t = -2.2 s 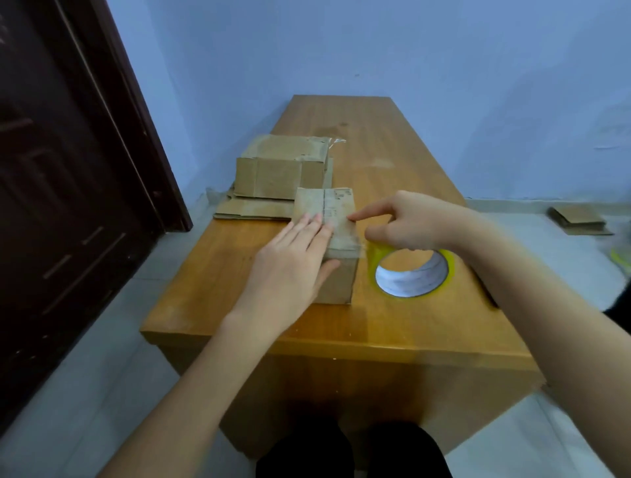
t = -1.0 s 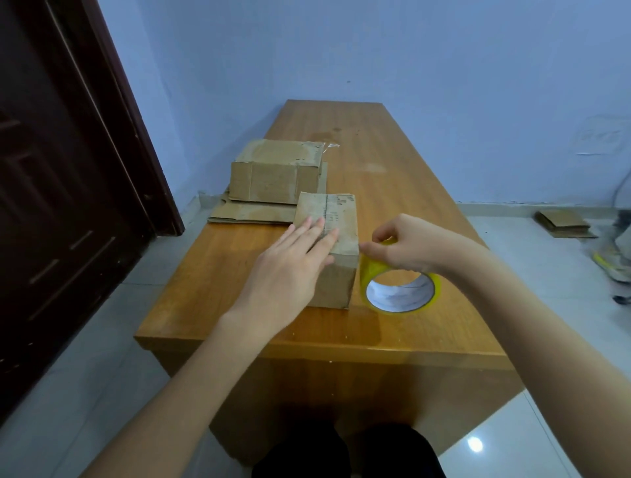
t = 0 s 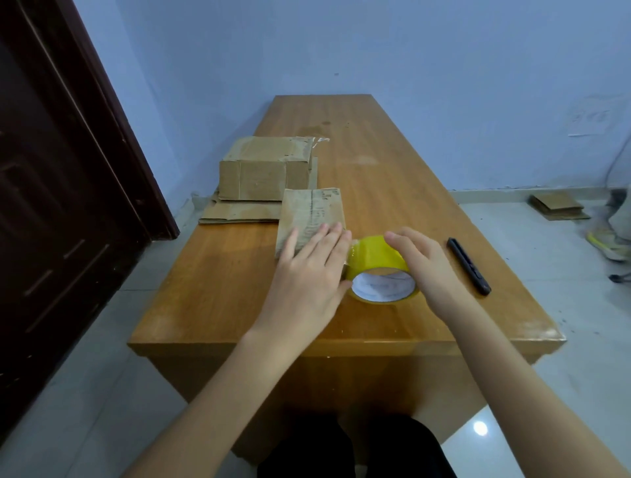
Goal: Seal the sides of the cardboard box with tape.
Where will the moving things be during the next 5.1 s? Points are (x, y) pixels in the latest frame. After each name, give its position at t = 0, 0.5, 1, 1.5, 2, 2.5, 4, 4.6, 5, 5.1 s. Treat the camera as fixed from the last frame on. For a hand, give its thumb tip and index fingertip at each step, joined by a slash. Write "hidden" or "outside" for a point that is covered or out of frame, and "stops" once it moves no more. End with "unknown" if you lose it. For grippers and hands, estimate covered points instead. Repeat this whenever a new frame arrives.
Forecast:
yellow tape roll: (382, 269) (409, 275) (423, 281) (410, 277) stops
left hand: (343, 289)/(340, 237) (326, 278)/(339, 234) (321, 295)/(336, 232) (332, 255)/(338, 229) (332, 255)/(337, 229) (332, 255)/(337, 229) (344, 254)/(343, 224) (349, 248)/(349, 219) (362, 258)/(350, 221) (367, 257)/(349, 220)
right hand: (384, 231)/(385, 252) (378, 227)/(428, 243) (378, 220)/(401, 237) (343, 275)/(351, 237) (343, 293)/(354, 269) (349, 266)/(352, 213) (347, 317)/(357, 280) (397, 220)/(376, 207) (461, 251)/(484, 255) (457, 261)/(479, 264)

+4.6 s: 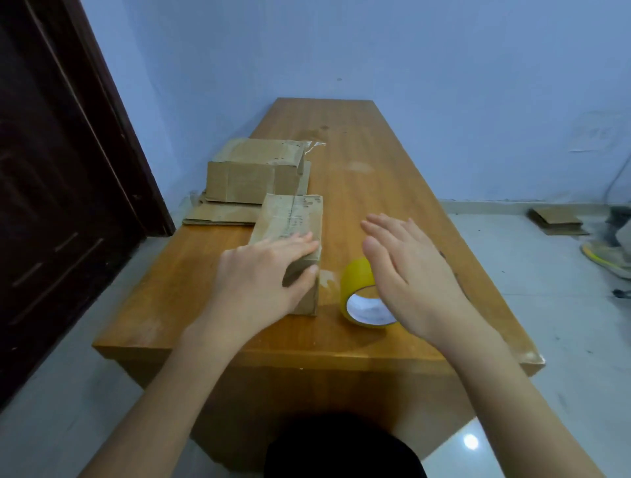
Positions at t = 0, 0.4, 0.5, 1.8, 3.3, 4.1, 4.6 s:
black utility knife: (448, 276) (448, 272) (448, 274) (341, 284) (430, 233) (414, 270) (368, 297)
left hand: (323, 259)/(326, 228) (334, 271)/(326, 231) (339, 269)/(326, 230) (311, 255)/(330, 220) (320, 261)/(330, 229) (326, 263)/(320, 236) (322, 254)/(329, 220)
right hand: (366, 234)/(353, 218) (443, 266)/(467, 271) (440, 276)/(462, 280) (354, 273)/(341, 262) (441, 235)/(446, 220) (414, 268)/(442, 269) (323, 258)/(321, 275)

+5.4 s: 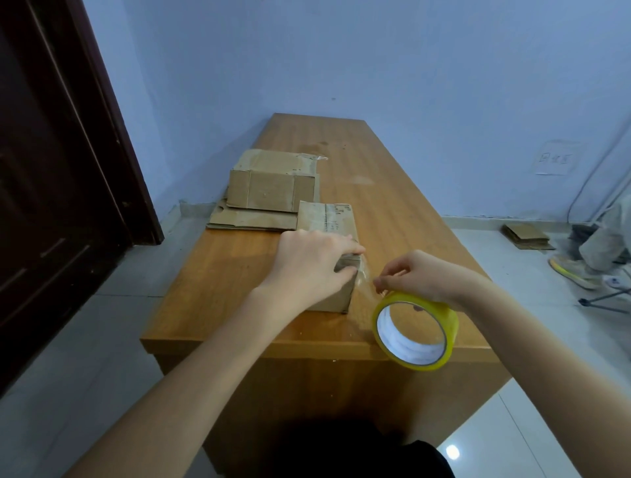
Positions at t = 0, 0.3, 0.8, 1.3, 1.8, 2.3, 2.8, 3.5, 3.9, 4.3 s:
small cardboard box: (326, 256) (324, 255) (324, 255) (313, 252) (317, 251) (311, 265) stops
yellow tape roll: (415, 328) (462, 348) (434, 315) (412, 290) (401, 294) stops
left hand: (366, 252)/(374, 230) (365, 251)/(372, 230) (336, 262)/(338, 238) (326, 283)/(316, 222) (318, 277)/(290, 234) (268, 273)/(285, 248) (286, 276)/(289, 251) (289, 268)/(291, 259) (288, 269)/(293, 259) (279, 257)/(293, 257)
right hand: (370, 277)/(376, 293) (416, 294)/(423, 309) (390, 254)/(393, 257) (375, 271)/(379, 235) (340, 262)/(354, 234) (362, 264)/(339, 252) (337, 280)/(339, 262) (325, 274)/(330, 267) (332, 266)/(331, 267) (347, 260)/(337, 268)

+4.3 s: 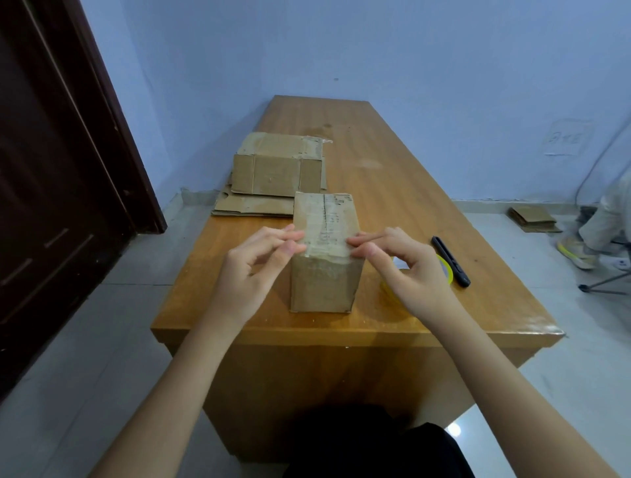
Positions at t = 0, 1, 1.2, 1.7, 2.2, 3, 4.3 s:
left hand: (292, 243)/(305, 243) (288, 251)/(300, 242) (309, 250)/(303, 244) (298, 253)/(318, 237) (351, 283)/(319, 272) (310, 212)/(330, 206) (352, 248)/(354, 196)
right hand: (363, 245)/(352, 253) (360, 258)/(351, 248) (351, 252)/(350, 250) (316, 199)/(295, 180) (308, 209)/(297, 213) (340, 228)/(360, 258) (399, 292)/(427, 238)

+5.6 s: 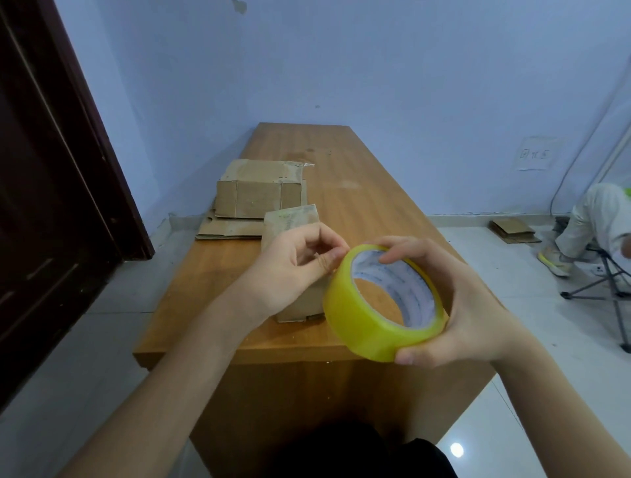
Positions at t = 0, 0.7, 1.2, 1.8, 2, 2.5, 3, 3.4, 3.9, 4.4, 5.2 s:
yellow tape roll: (385, 303) (390, 257) (357, 285) (369, 276) (375, 267) (382, 255) (385, 258) (397, 270) stops
left hand: (347, 252)/(351, 254) (291, 208)/(300, 216) (266, 219)/(261, 235) (235, 247)/(236, 264) (206, 246)/(212, 262) (225, 245)/(226, 259) (235, 248)/(235, 262) (262, 261)/(263, 273) (268, 258)/(268, 275) (259, 263)/(263, 238) (293, 302)/(268, 266)
right hand: (388, 349)/(375, 255) (410, 265)/(386, 250) (361, 251)/(395, 294) (364, 240)/(399, 268) (338, 234)/(385, 256) (326, 238)/(366, 237) (324, 242)/(375, 235) (338, 255)/(387, 248) (338, 255)/(380, 251) (333, 258)/(380, 252) (333, 257)/(379, 252)

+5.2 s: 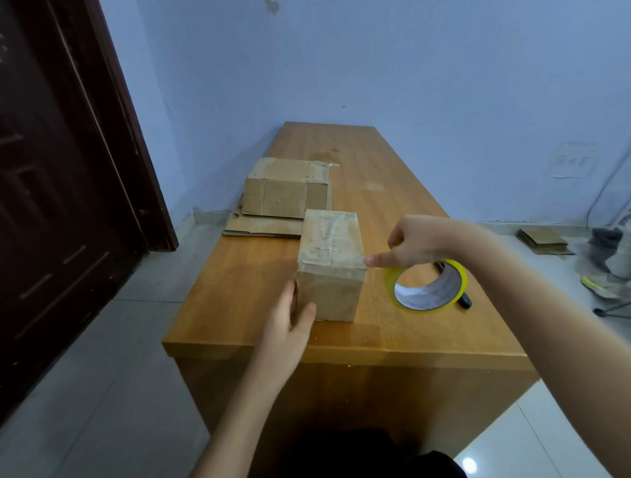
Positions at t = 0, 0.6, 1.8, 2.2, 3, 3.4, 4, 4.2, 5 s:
small cardboard box: (330, 264) (328, 265) (317, 258) stops
yellow tape roll: (426, 280) (418, 283) (395, 271) (381, 292) (422, 296) (422, 296) (427, 292) stops
left hand: (319, 303)/(294, 264) (324, 285)/(289, 215) (339, 282)/(331, 249) (356, 302)/(342, 262) (347, 265)/(356, 226) stops
right hand: (361, 260)/(409, 257) (355, 260)/(405, 251) (329, 268)/(329, 233) (387, 261)/(397, 294) (412, 264)/(422, 280) (389, 259)/(393, 258) (361, 263)/(353, 239) (365, 268)/(355, 250) (354, 286)/(349, 245)

